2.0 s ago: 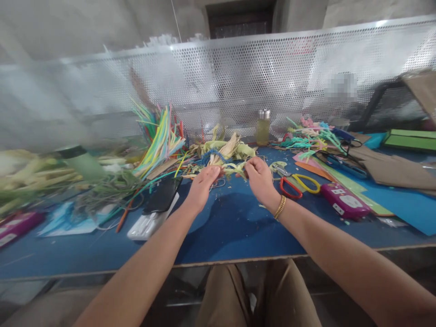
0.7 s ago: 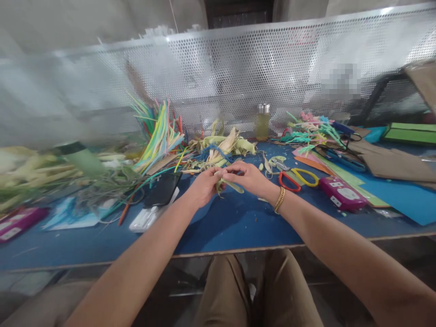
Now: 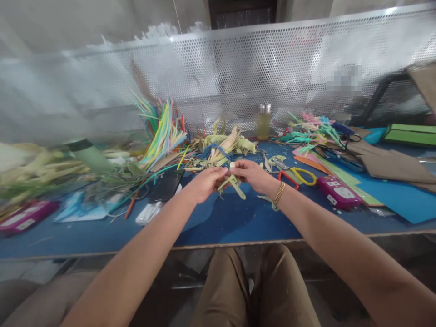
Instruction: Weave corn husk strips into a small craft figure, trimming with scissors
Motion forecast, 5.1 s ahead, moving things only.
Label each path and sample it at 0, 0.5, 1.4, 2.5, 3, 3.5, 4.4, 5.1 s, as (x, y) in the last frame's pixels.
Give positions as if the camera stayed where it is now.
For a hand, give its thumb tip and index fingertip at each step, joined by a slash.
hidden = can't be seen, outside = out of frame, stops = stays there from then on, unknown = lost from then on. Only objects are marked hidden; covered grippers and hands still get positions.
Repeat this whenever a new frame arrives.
braided pale green corn husk strips: (230, 177) (239, 181) (230, 175) (229, 168) (233, 168) (232, 172) (233, 171) (232, 175)
left hand: (231, 169)/(229, 175) (244, 176)/(242, 179) (235, 173)/(228, 173) (230, 171)/(223, 161) (234, 172)/(227, 167) (233, 165)/(230, 170) (231, 164)/(230, 169) (237, 171)/(232, 173)
right hand: (229, 170)/(236, 173) (235, 162)/(243, 166) (231, 173)/(234, 176) (235, 172)/(234, 168) (231, 167)/(237, 169) (228, 173)/(232, 169) (231, 167)/(236, 167) (230, 163)/(245, 171)

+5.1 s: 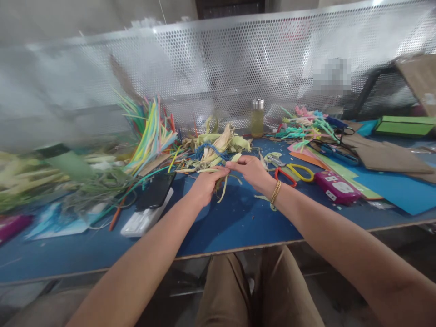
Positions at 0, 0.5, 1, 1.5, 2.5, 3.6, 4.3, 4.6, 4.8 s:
braided pale green corn husk strips: (227, 175) (232, 178) (231, 169) (235, 179) (236, 178) (225, 168) (221, 166) (222, 168) (224, 170)
left hand: (231, 171)/(227, 174) (236, 176)/(227, 181) (234, 174)/(228, 171) (236, 178)/(232, 179) (241, 179)/(232, 180) (229, 171)/(228, 168) (223, 169)/(220, 169) (227, 172)/(219, 163) (229, 175)/(220, 167)
right hand: (224, 162)/(240, 171) (230, 160)/(243, 168) (234, 153)/(237, 152) (228, 167)/(229, 171) (232, 159)/(235, 164) (230, 168)/(230, 173) (232, 168)/(233, 173) (234, 161)/(234, 166) (235, 161)/(227, 158)

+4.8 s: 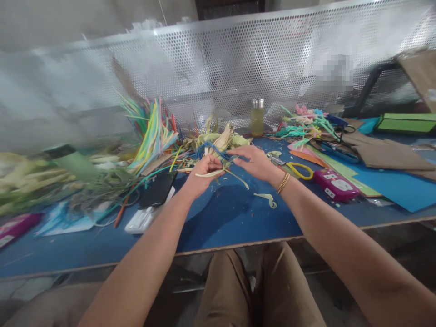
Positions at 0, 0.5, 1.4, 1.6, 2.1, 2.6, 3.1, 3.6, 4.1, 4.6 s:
left hand: (228, 174)/(219, 166) (225, 167)/(224, 164) (223, 172)/(223, 172) (224, 172)/(222, 171) (230, 179)/(225, 173) (228, 176)/(224, 177) (225, 177)/(223, 179) (230, 178)/(225, 180) (233, 178)/(227, 183) (230, 170)/(226, 175)
right hand: (234, 160)/(227, 157) (230, 166)/(231, 169) (233, 166)/(232, 169) (232, 164)/(232, 169) (232, 173)/(230, 175) (229, 171)/(228, 175) (231, 169)/(234, 175) (223, 171)/(225, 168) (227, 159)/(231, 166) (233, 152)/(234, 156)

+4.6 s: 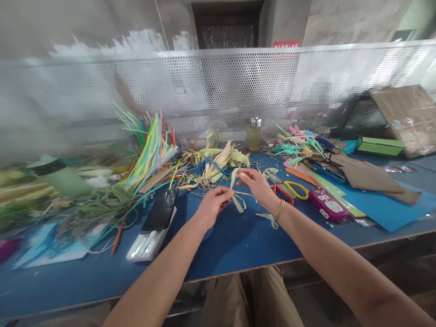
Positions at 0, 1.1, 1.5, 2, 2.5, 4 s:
braided pale green corn husk strips: (233, 191) (226, 186) (226, 185) (232, 189) (239, 183) (233, 188)
left hand: (237, 193)/(231, 196) (231, 188)/(222, 188) (227, 184)/(222, 186) (232, 186)/(227, 189) (238, 194)/(237, 199) (238, 189)/(233, 190)
right hand: (240, 175)/(239, 178) (230, 196)/(236, 202) (231, 187)/(238, 197) (230, 187)/(233, 191) (239, 178)/(242, 181) (238, 187)/(238, 190)

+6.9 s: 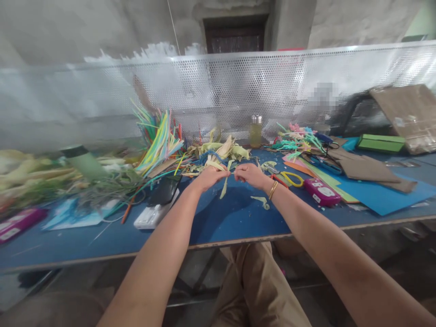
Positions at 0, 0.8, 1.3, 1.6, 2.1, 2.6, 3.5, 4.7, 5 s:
braided pale green corn husk strips: (227, 173) (235, 169) (236, 172) (236, 174) (236, 176) (240, 176) (231, 165) (231, 162) (230, 166)
left hand: (232, 174)/(226, 177) (239, 171)/(234, 173) (237, 172)/(234, 173) (238, 175)/(235, 176) (239, 177)/(234, 177) (244, 178)/(235, 179) (236, 168)/(231, 164) (235, 167)/(230, 165) (234, 172)/(227, 168)
right hand: (236, 174)/(237, 180) (233, 162)/(243, 172) (237, 158)/(239, 168) unknown

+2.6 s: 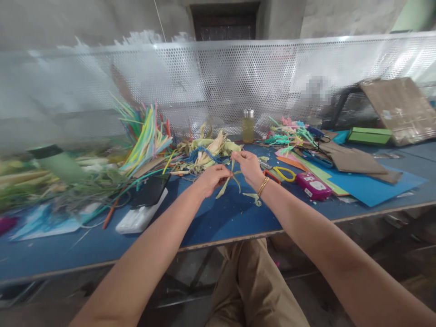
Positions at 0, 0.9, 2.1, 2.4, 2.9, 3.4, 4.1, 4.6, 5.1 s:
braided pale green corn husk strips: (231, 174) (221, 162) (221, 159) (220, 163) (226, 162) (228, 160) (229, 159) (224, 157) (228, 154)
left hand: (235, 175)/(226, 176) (227, 165)/(222, 161) (225, 164)/(220, 162) (225, 169)/(217, 166) (228, 168)/(221, 166) (227, 167)/(225, 163) (229, 166)/(229, 172) (224, 160)/(220, 168) (227, 159)/(224, 168)
right hand: (232, 152)/(231, 160) (226, 165)/(226, 169) (228, 160)/(227, 164) (220, 171)/(222, 166) (222, 165)/(229, 165) (228, 154)/(234, 159) (227, 155)/(234, 159) (227, 162)/(226, 160) (221, 159)/(228, 167)

